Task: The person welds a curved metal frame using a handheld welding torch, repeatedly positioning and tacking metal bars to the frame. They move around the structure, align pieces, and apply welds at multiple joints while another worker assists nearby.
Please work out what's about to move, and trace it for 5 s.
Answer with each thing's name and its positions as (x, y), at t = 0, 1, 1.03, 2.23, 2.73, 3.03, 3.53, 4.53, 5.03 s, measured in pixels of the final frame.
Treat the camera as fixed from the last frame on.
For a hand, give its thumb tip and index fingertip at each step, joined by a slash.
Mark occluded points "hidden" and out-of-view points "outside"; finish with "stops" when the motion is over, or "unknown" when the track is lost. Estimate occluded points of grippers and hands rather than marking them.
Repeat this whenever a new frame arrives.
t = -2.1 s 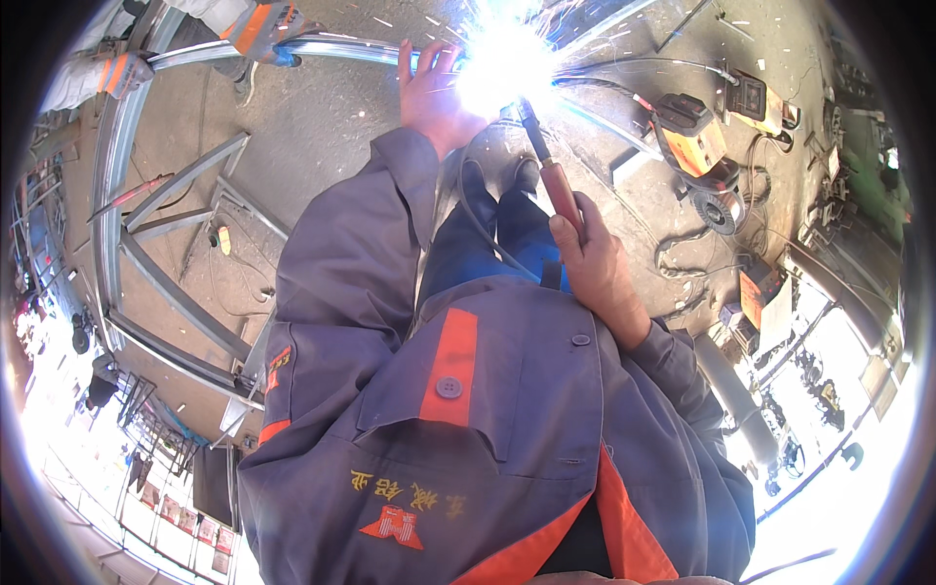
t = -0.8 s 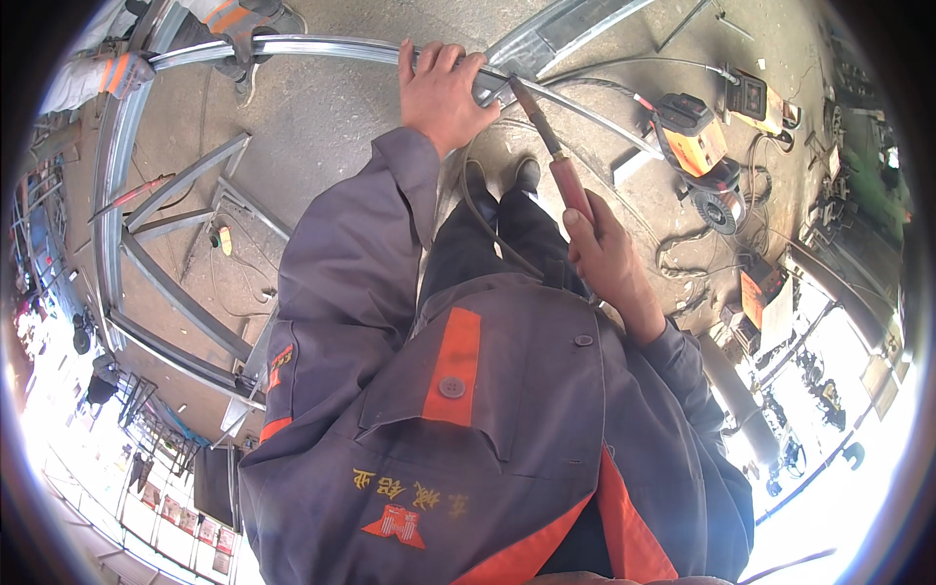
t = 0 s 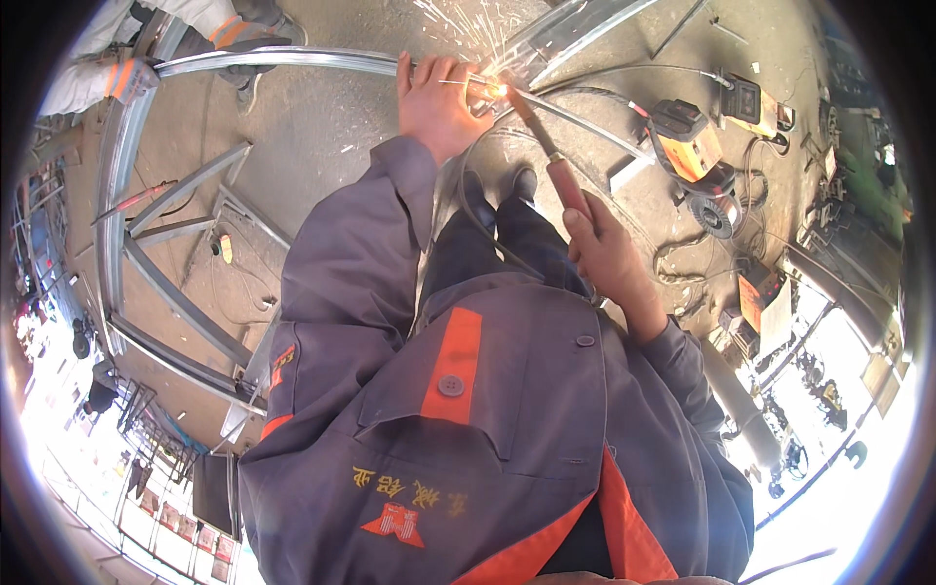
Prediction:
red-handled welding torch: (566, 186) (845, 198) (851, 194) hidden outside outside stops
left hand: (491, 108)/(472, 67) (538, 107)/(509, 49) (553, 105)/(525, 51) (622, 23)/outside (624, 25)/outside (624, 20)/outside (633, 11)/outside (600, 26)/(592, 5) (596, 30)/(591, 16)
right hand: (569, 216)/(572, 205) (813, 187)/(813, 182) (820, 183)/(819, 177) unknown

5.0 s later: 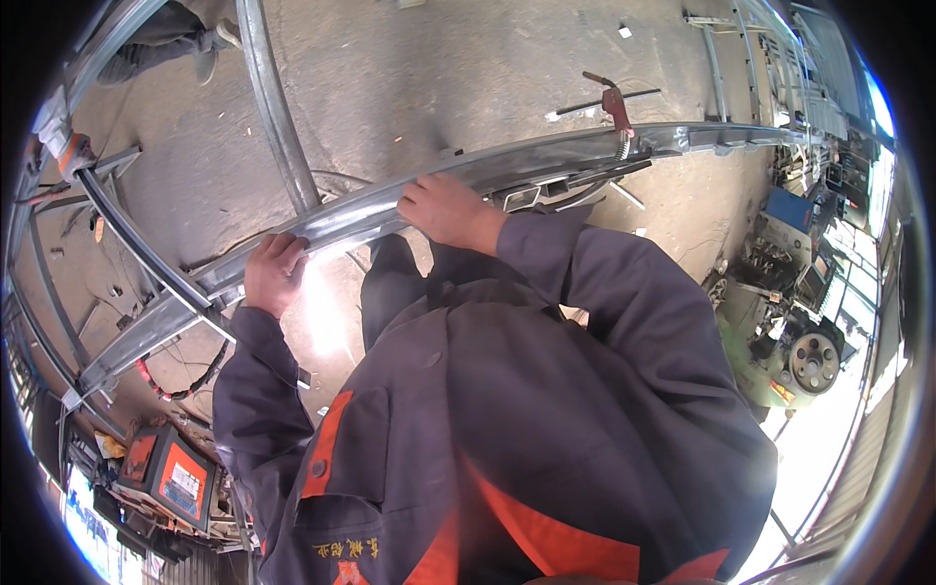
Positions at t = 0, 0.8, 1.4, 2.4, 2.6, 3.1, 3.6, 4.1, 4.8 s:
red-handled welding torch: (616, 108) (616, 108) (616, 108) (616, 108) (616, 108) (616, 108) (636, 107) (739, 202) (333, 297)
left hand: (303, 259)/(303, 244) (315, 261)/(309, 251) (303, 268)/(298, 255) (290, 276)/(288, 261) (291, 274)/(287, 260) (305, 267)/(286, 257) (310, 260)/(296, 255) stops
right hand: (414, 217)/(414, 213) (414, 221)/(416, 210) (409, 223)/(406, 209) (439, 217)/(443, 208) (437, 216)/(437, 201) (661, 181)/(668, 168) (630, 113)/(640, 129) (698, 225)/(708, 191) (318, 350)/(327, 334)

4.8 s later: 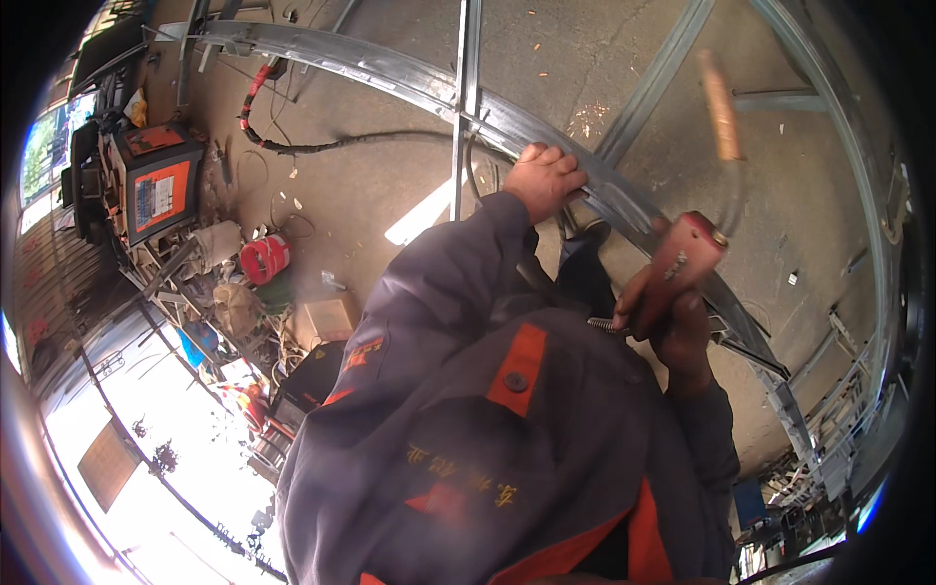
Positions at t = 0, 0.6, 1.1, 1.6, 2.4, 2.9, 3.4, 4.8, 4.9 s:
red-handled welding torch: (676, 266) (555, 195) (541, 185) (533, 183) (541, 178) (551, 173) (541, 179) stops
left hand: (578, 194)/(579, 181) (571, 201)/(575, 190) (576, 205)/(579, 193) (555, 182)/(557, 183) (577, 203)/(582, 192) (581, 198)/(577, 189) (579, 203)/(578, 192) (578, 198)/(575, 193) (576, 195)/(576, 191)
right hand: (703, 299)/(629, 275) (563, 198)/(545, 201) (545, 188)/(531, 190) (535, 187)/(527, 195) (539, 186)/(534, 190) (551, 183)/(540, 183) (543, 187)/(537, 190) (544, 196)/(540, 193) (541, 197)/(540, 186)

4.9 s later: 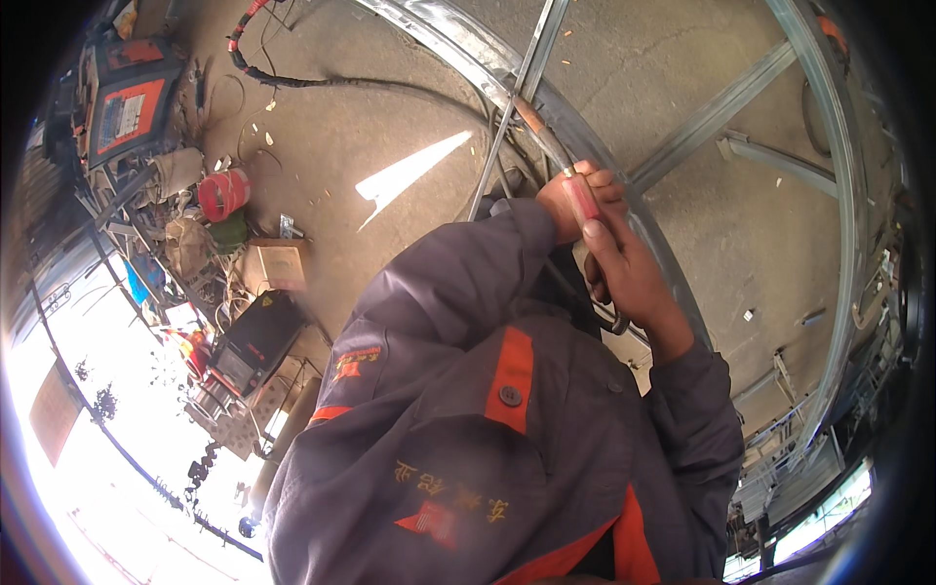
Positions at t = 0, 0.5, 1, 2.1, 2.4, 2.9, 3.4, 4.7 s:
red-handled welding torch: (582, 203) (707, 252) (748, 307) (585, 201) (589, 200) (589, 199) (662, 262) (678, 484)
left hand: (596, 212)/(599, 210) (604, 215)/(612, 209) (608, 216)/(614, 207) (607, 220)/(612, 214) (610, 217)/(618, 211) (610, 222)/(619, 215) (605, 217)/(615, 211) (657, 337)/(685, 310)
right hand: (588, 227)/(579, 207) (696, 286)/(673, 251) (764, 337)/(703, 349) (588, 222)/(596, 202) (592, 219)/(601, 199) (592, 217)/(602, 193) (663, 279)/(645, 262) (674, 472)/(672, 469)

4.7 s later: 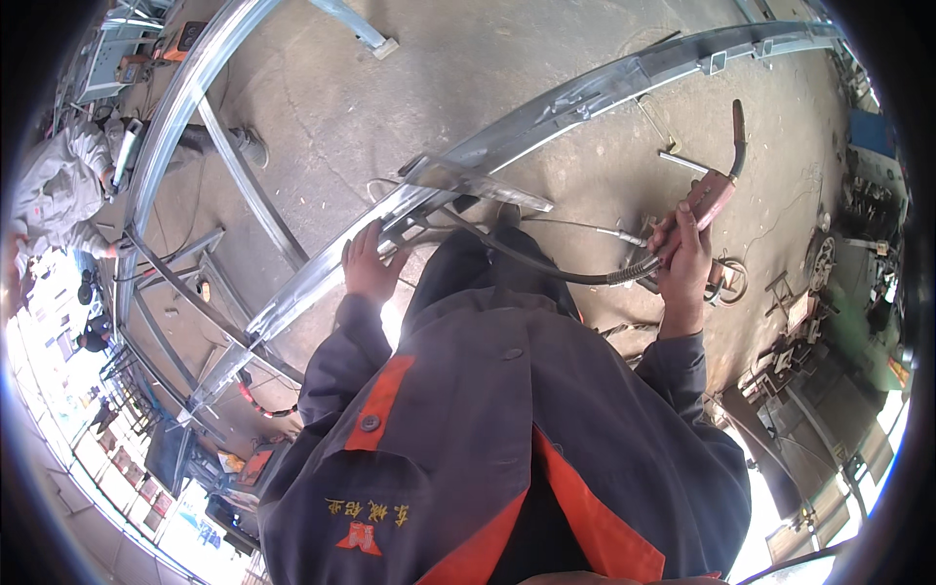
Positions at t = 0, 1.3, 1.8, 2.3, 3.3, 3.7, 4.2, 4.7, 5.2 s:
red-handled welding torch: (703, 205) (830, 121) outside (672, 14) stops
long flat metal bar: (480, 184) (480, 184) (480, 184) (498, 179) (532, 178) (563, 76) outside outside outside
left hand: (408, 250)/(378, 219) (405, 258)/(374, 229) (427, 269)/(375, 264) (446, 177)/(420, 194) (559, 188)/(541, 186) (675, 26)/(636, 25) unknown
right hand: (680, 206)/(678, 206) (815, 134)/(819, 133) (711, 16)/(699, 0) (684, 20)/(676, 7) (548, 201)/(542, 189) (568, 179)/(553, 165) (612, 127)/(599, 123) (812, 35)/(784, 24) (729, 150)/(729, 93)

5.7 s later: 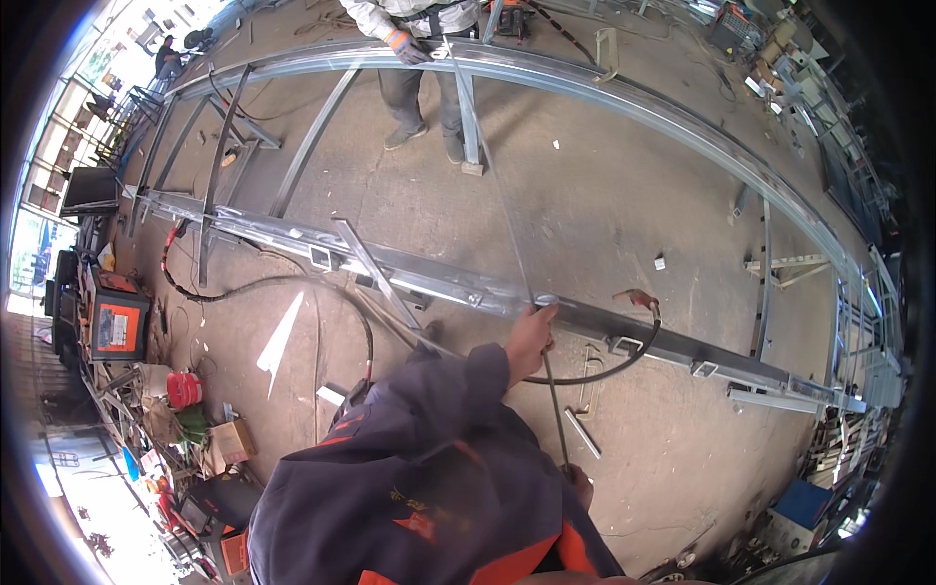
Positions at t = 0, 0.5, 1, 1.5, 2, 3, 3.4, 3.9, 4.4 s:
long flat metal bar: (526, 285) (503, 240) (492, 231) (492, 231) (492, 228) (493, 228) (492, 232) (493, 262) (492, 270)
left hand: (556, 303)/(551, 311) (514, 232)/(513, 243) (500, 217)/(495, 227) (499, 216)/(494, 225) (499, 215)/(494, 223) (500, 216)/(500, 226) (501, 218)/(498, 228) (497, 209)/(496, 221) (459, 306)/(469, 276)
right hand: (561, 469)/(562, 467) (526, 417)/(530, 414) (509, 399)/(513, 399) (507, 395)/(512, 396) (508, 395)/(513, 395) (510, 393)/(513, 395) (508, 391)/(515, 394) stops

